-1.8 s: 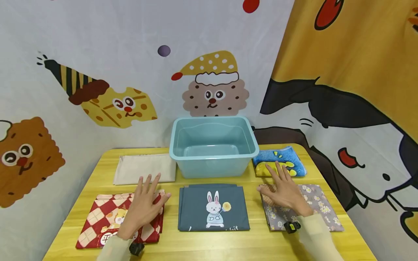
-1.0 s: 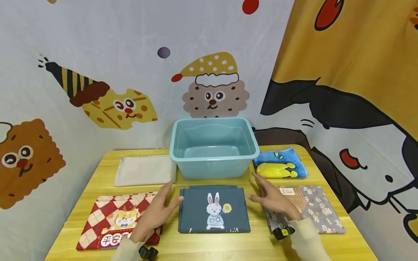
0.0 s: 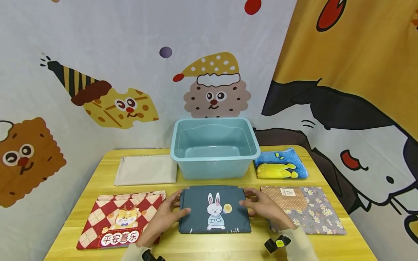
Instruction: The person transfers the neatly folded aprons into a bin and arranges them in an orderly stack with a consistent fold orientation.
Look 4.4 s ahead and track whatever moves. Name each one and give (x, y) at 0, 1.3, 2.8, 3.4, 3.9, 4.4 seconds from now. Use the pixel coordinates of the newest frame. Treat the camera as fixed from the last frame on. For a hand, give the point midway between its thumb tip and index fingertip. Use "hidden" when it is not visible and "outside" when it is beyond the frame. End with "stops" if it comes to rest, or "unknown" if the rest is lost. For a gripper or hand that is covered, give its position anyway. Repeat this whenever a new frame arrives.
folded dark teal rabbit apron: (215, 210) (213, 209) (212, 199) (214, 189) (216, 179) (215, 169)
left hand: (187, 200) (183, 203) (181, 190) (180, 179) (182, 169) (182, 160)
right hand: (243, 197) (241, 199) (245, 187) (248, 177) (249, 167) (248, 157)

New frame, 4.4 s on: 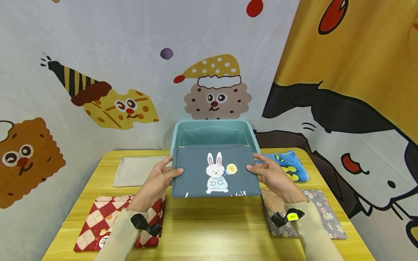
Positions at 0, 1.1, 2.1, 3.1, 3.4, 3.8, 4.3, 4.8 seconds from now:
folded dark teal rabbit apron: (216, 171) (214, 147) (215, 137) (213, 155) stops
left hand: (181, 162) (181, 139) (185, 128) (184, 126) (192, 131) (201, 138) (210, 150) (226, 163)
right hand: (249, 160) (246, 138) (245, 126) (243, 132) (243, 132) (245, 139) (260, 148) (277, 153)

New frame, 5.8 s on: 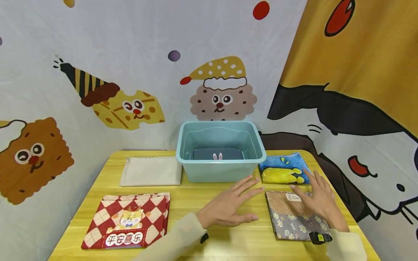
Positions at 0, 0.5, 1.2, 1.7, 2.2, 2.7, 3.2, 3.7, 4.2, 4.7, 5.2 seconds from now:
folded gray floral apron: (304, 215) (304, 215) (303, 216) (302, 217) (302, 218) (297, 219) (292, 218) (284, 218) (273, 216) (265, 215) (257, 214)
left hand: (263, 204) (274, 219) (284, 238) (283, 241) (282, 241) (276, 240) (267, 239) (257, 238) (244, 235) (236, 234) (228, 232)
right hand: (301, 178) (304, 190) (305, 202) (304, 203) (302, 203) (297, 205) (290, 206) (281, 206) (269, 204) (261, 203) (254, 202)

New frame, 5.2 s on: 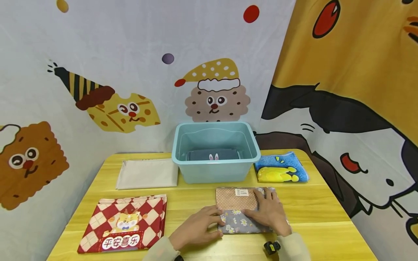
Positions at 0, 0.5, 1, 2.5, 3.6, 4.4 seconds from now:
folded gray floral apron: (250, 210) (241, 209) (233, 209) (228, 210) stops
left hand: (225, 232) (216, 230) (208, 231) (198, 200) (195, 201) (196, 206)
right hand: (250, 201) (241, 200) (232, 200) (247, 195) (253, 201) (250, 205)

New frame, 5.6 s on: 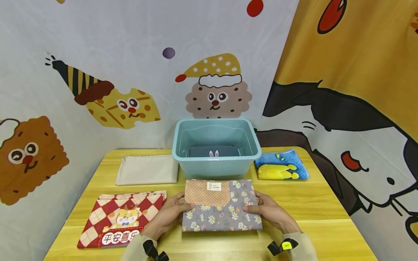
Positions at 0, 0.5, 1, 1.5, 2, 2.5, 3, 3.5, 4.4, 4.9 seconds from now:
folded gray floral apron: (221, 205) (220, 201) (221, 196) (221, 188) (220, 177) (218, 164) (217, 151) (217, 142) (217, 132) (214, 151)
left hand: (194, 198) (192, 197) (190, 189) (189, 180) (188, 169) (183, 156) (183, 144) (184, 136) (186, 125) (185, 126)
right hand: (246, 201) (248, 198) (254, 191) (255, 181) (253, 170) (251, 157) (249, 145) (247, 135) (245, 124) (249, 126)

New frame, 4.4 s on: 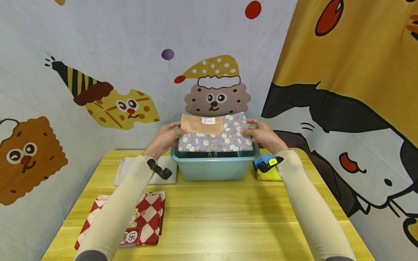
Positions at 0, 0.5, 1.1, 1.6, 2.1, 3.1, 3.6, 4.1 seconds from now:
folded gray floral apron: (215, 133) (212, 151) stops
left hand: (185, 126) (184, 126) (201, 131) (222, 143) (243, 155) (271, 185) stops
right hand: (244, 125) (247, 127) (246, 134) (254, 133) (264, 133) (278, 142) (279, 151) (281, 160)

